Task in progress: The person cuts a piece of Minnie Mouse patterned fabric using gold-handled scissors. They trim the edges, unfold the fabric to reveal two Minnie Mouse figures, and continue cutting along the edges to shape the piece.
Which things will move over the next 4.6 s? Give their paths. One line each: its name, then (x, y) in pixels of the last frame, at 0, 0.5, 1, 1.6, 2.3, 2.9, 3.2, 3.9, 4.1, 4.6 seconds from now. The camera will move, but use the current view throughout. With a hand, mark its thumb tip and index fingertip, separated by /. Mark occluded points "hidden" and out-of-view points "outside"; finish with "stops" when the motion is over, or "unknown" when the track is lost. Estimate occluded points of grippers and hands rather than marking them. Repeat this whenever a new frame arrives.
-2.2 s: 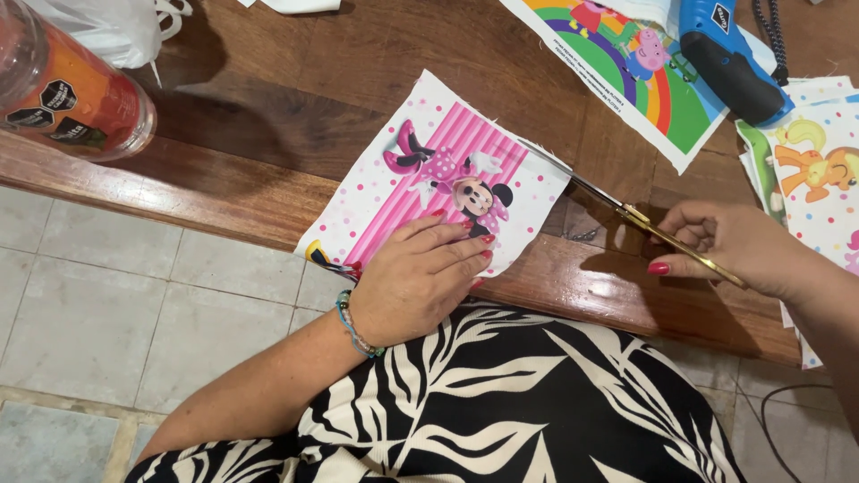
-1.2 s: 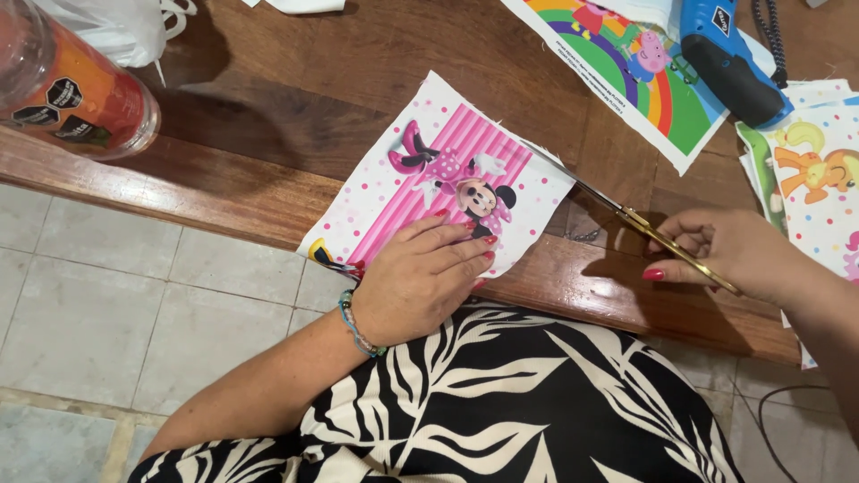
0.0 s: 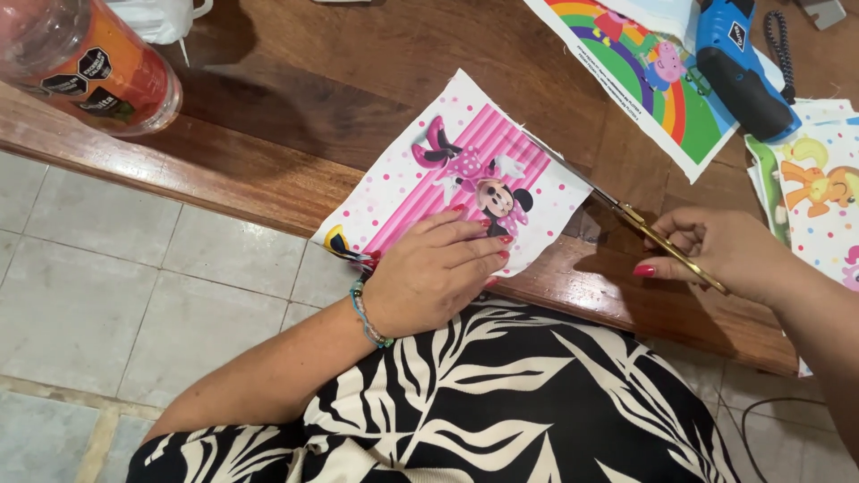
Minnie Mouse patterned fabric: (462, 180) (463, 180) (463, 182) (461, 186) (461, 186) (474, 214) stops
gold-handled scissors: (624, 209) (620, 207) (618, 203) (614, 202) (606, 204) (607, 207) (614, 210) (599, 202) (593, 194) (576, 182)
left hand: (494, 274)/(504, 262) (493, 277)/(505, 263) (494, 281)/(507, 264) (493, 285)/(507, 265) (498, 298)/(511, 268) (483, 110)/(473, 117) (511, 118)/(518, 130) (511, 158)/(510, 162) (517, 162)/(511, 156) (517, 151)/(524, 140)
right hand: (638, 270)/(654, 253) (634, 266)/(650, 247) (631, 264)/(650, 240) (628, 265)/(647, 241) (616, 263)/(632, 239) (624, 266)/(631, 240) (634, 272)/(633, 229) (607, 275)/(622, 220) (593, 268)/(615, 211) (573, 255)/(602, 199)

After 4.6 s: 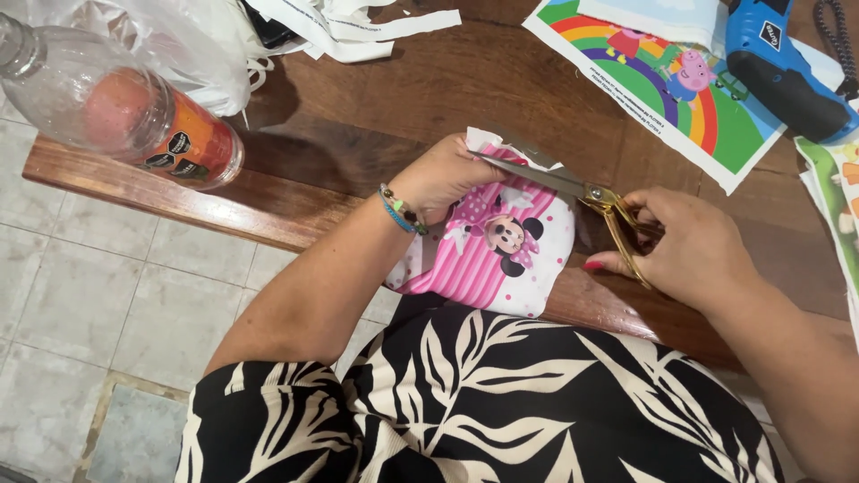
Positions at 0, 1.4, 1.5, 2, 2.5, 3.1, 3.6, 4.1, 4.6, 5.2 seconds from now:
gold-handled scissors: (595, 196) (587, 190) (587, 189) (623, 155) (590, 174) (579, 176) (582, 178) (573, 175) (584, 174) (570, 170)
left hand: (521, 172)/(528, 162) (516, 157)/(521, 143) (515, 157)/(522, 142) (513, 153)/(513, 152) (506, 164)/(520, 150) (509, 157)/(522, 150) (507, 157)/(515, 159) (510, 162)/(527, 155) (498, 132)/(510, 131) (501, 142)/(512, 141)
right hand: (593, 269)/(625, 211) (584, 257)/(615, 211) (585, 255)/(614, 212) (615, 222)/(624, 203) (595, 255)/(617, 187) (589, 251)/(608, 188) (590, 252)/(608, 199) (581, 248)/(599, 196) (590, 247)/(608, 199) (575, 246)/(596, 195)

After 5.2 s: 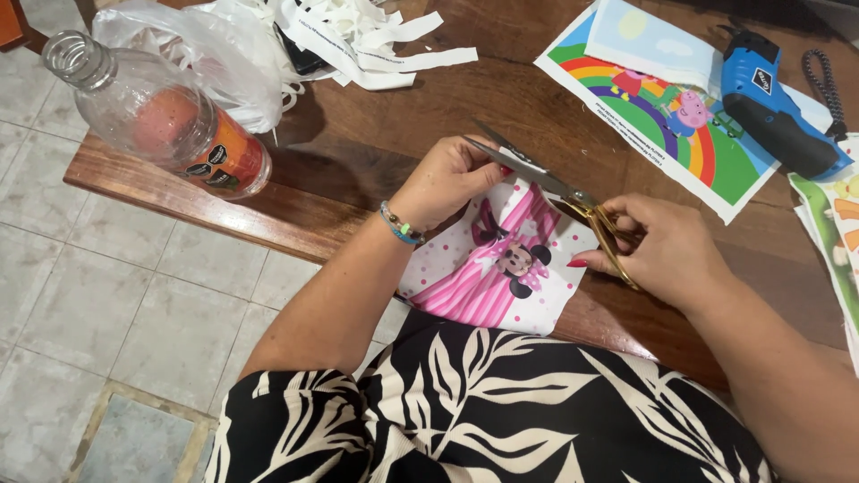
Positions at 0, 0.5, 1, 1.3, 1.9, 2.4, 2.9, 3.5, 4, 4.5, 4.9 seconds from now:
Minnie Mouse patterned fabric: (499, 255) (500, 254) (499, 256) (497, 256) (501, 272) (490, 246) (494, 256) (540, 243) (571, 294) (603, 260) (612, 269)
gold-handled scissors: (574, 197) (570, 195) (571, 197) (574, 201) (624, 173) (622, 196) (623, 160) stops
thin white fabric strip: hidden hidden hidden hidden (517, 168) (461, 129) (409, 93) stops
left hand: (511, 168)/(522, 167) (513, 170)/(524, 170) (505, 171)/(516, 180) (509, 170)/(476, 192) (535, 225)/(559, 210) (498, 146)/(475, 113) (522, 189)/(515, 178) (573, 164)/(586, 109) (616, 210)/(637, 207) (515, 173)/(497, 187) (483, 155)/(484, 166)
right hand: (579, 268)/(599, 221) (575, 266)/(596, 219) (573, 267)/(596, 220) (575, 265)/(595, 223) (612, 226)/(643, 200) (616, 247)/(643, 203) (610, 224)/(617, 187) (620, 244)/(629, 207) (627, 251)/(663, 187) (740, 262)/(758, 261) (758, 218)/(749, 212)

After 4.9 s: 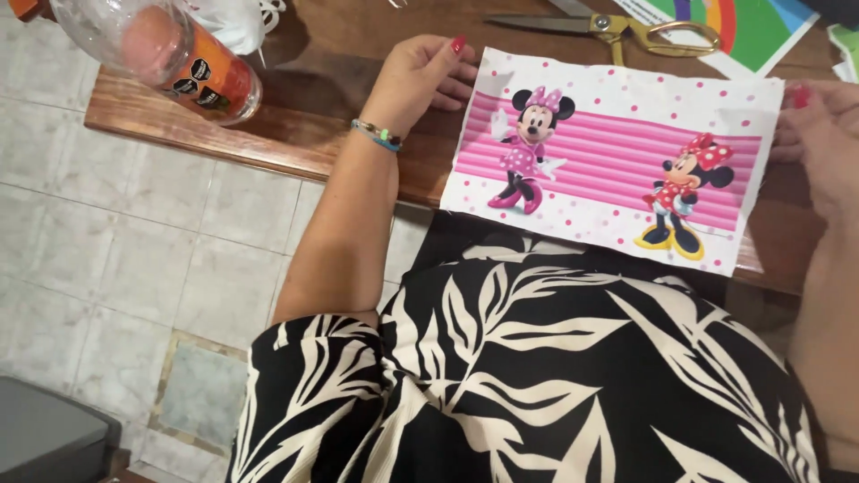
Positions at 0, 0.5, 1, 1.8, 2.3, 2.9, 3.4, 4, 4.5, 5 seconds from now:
Minnie Mouse patterned fabric: (611, 154) (612, 157) (612, 157) (612, 157) (612, 157) (593, 184) (469, 128) (498, 121) (514, 131) (521, 151)
left hand: (465, 42)/(471, 60) (451, 33)/(467, 51) (436, 36)/(450, 36) (423, 39)/(423, 32) (519, 108)/(536, 39) (577, 135)/(608, 134) (441, 37)/(425, 77) (492, 30)/(501, 34) (569, 64)/(550, 72) (598, 75)/(601, 89)
right hand: (794, 93)/(786, 90) (810, 90)/(781, 94) (802, 163)/(795, 80) (857, 88)/(831, 71) (735, 150)/(757, 103) (658, 219)/(662, 189) (562, 107)/(567, 96) (579, 108)/(584, 89) (599, 93)/(605, 67) (599, 115)/(613, 55)

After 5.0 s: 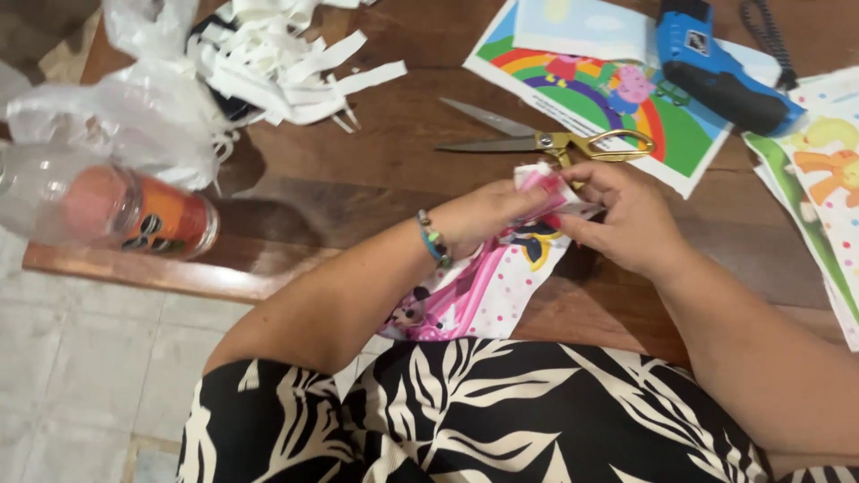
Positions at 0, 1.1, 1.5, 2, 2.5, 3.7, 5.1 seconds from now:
Minnie Mouse patterned fabric: (490, 262) (435, 241) (435, 234) (431, 228) (435, 233) (437, 233) (442, 233)
gold-handled scissors: (553, 142) (646, 295) (647, 245) (609, 119) (573, 166) (579, 162) (581, 163)
left hand: (553, 197)/(557, 203) (490, 157)/(498, 144) (485, 147)/(492, 137) (477, 137)/(479, 130) (481, 158)/(489, 146) (482, 140)/(485, 131) (479, 137)/(484, 125)
right hand: (559, 229)/(564, 173) (676, 384)/(686, 321) (695, 301)/(666, 259) (604, 197)/(627, 122) (585, 236)/(597, 166) (592, 228)/(602, 170) (588, 227)/(601, 167)

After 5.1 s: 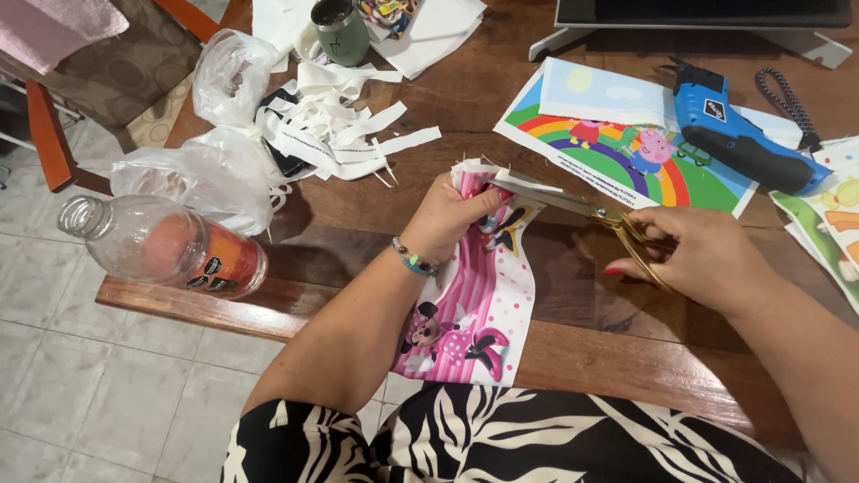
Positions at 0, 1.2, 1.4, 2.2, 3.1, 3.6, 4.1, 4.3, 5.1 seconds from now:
gold-handled scissors: (607, 216) (594, 216) (596, 215) (593, 214) (593, 216) (592, 217) (591, 216) (589, 216) (583, 214)
left hand: (508, 192)/(512, 182) (509, 207)/(512, 201) (505, 199)/(511, 190) (506, 197)/(512, 188) (513, 204)/(523, 197) (513, 204)/(526, 197) (503, 207)/(500, 209) (505, 201)/(506, 207) (506, 198)/(517, 197)
right hand: (616, 277)/(627, 220) (602, 282)/(613, 222) (606, 280)/(617, 222) (601, 278)/(613, 224) (602, 281)/(614, 224) (603, 279)/(612, 227) (599, 282)/(610, 223) (598, 283)/(608, 224) (588, 278)/(601, 226)

